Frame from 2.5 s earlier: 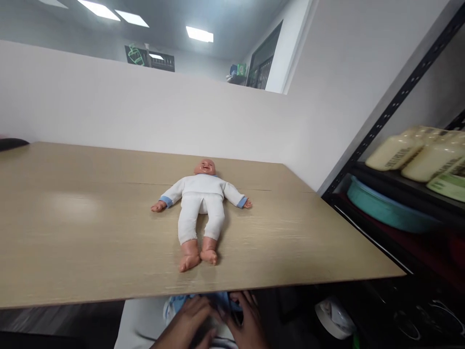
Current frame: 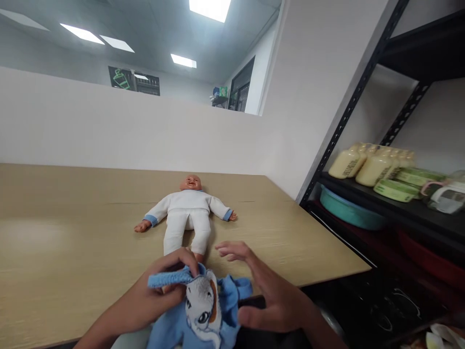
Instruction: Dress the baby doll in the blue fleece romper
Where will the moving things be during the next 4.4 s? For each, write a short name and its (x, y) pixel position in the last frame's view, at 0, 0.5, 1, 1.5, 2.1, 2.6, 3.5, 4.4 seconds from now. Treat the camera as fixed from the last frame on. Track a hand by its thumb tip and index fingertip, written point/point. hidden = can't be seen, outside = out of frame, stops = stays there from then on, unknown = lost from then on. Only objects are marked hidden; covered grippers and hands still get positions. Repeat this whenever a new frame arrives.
blue fleece romper with elephant bib: (196, 320) (174, 318) (169, 320) (197, 303) (187, 274) (179, 269) (181, 288) (186, 294)
left hand: (193, 283)/(195, 281) (167, 273)/(173, 268) (171, 262)/(172, 271) (153, 266)/(163, 248) (152, 272)/(160, 224) (170, 257)/(178, 249) (169, 261)/(178, 245) (169, 280)/(175, 266)
right hand: (236, 331)/(222, 256) (224, 274)/(222, 270) (195, 318)/(189, 301) (209, 262)/(200, 263) (206, 243)/(202, 249) (210, 283)/(184, 234) unknown

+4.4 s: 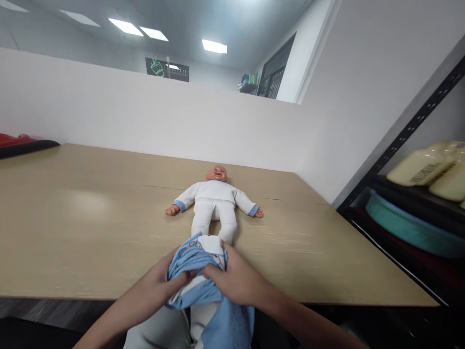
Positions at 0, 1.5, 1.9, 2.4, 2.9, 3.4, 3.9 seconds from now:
blue fleece romper with elephant bib: (213, 287) (215, 250) (220, 240) (218, 241) (226, 251) (225, 262) (226, 270)
left hand: (198, 270)/(202, 256) (197, 242)/(190, 236) (200, 238)/(205, 219) (195, 223)/(198, 227) (233, 242)/(232, 238) (225, 260)/(230, 254) (235, 252)/(237, 249)
right hand: (202, 270)/(199, 252) (215, 245)/(205, 227) (215, 239)/(210, 227) (230, 220)/(235, 232) (232, 248)/(235, 240) (228, 265)/(224, 256) (236, 269)/(241, 255)

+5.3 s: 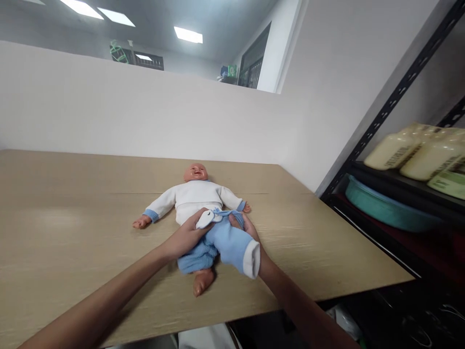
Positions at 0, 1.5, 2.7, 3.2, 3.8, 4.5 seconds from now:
blue fleece romper with elephant bib: (218, 242) (213, 230) (192, 210) (190, 215) (193, 215) (196, 218)
baby doll in white outfit: (199, 207) (196, 203) (191, 195) (189, 197) (191, 200) (196, 203)
left hand: (219, 222)/(220, 216) (191, 234)/(189, 232) (170, 193)/(173, 195) (173, 204)/(179, 203) (168, 184)/(169, 188) (167, 184)/(167, 190)

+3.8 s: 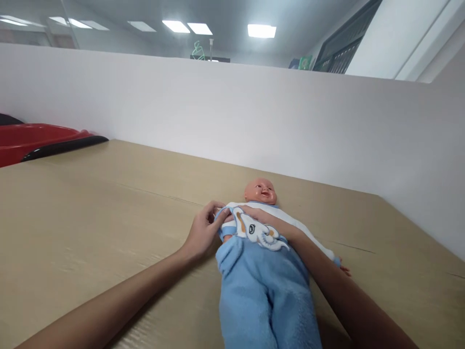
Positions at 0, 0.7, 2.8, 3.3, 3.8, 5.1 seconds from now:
blue fleece romper with elephant bib: (263, 277) (263, 279) (255, 266) (262, 269) (262, 276) (267, 285)
baby doll in white outfit: (260, 246) (263, 248) (254, 241) (261, 243) (262, 247) (266, 254)
right hand: (237, 220)/(231, 218) (244, 240)/(241, 229) (252, 203)/(249, 199) (259, 222)/(261, 218) (305, 271)/(299, 270) (320, 284)/(293, 256)

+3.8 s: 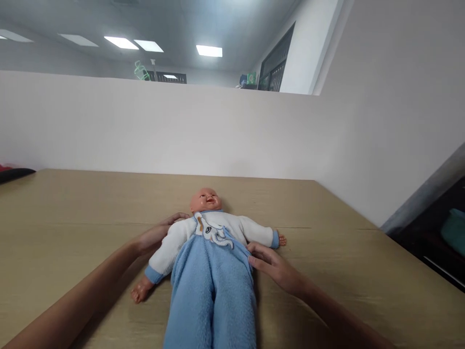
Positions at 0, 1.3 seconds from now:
right hand: (248, 259)/(246, 260) (252, 267)/(237, 249)

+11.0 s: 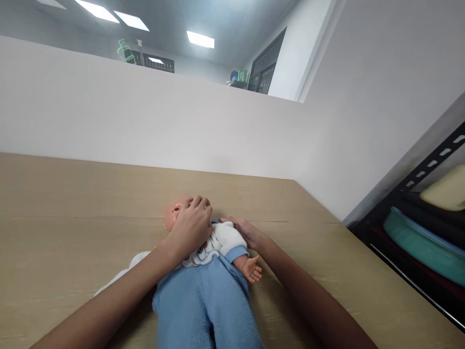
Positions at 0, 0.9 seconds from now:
blue fleece romper with elephant bib: (202, 293) (216, 310)
baby doll in white outfit: (198, 269) (207, 276)
left hand: (208, 220)/(210, 219) (250, 270)/(251, 242)
right hand: (217, 216)/(213, 223) (259, 241)/(246, 232)

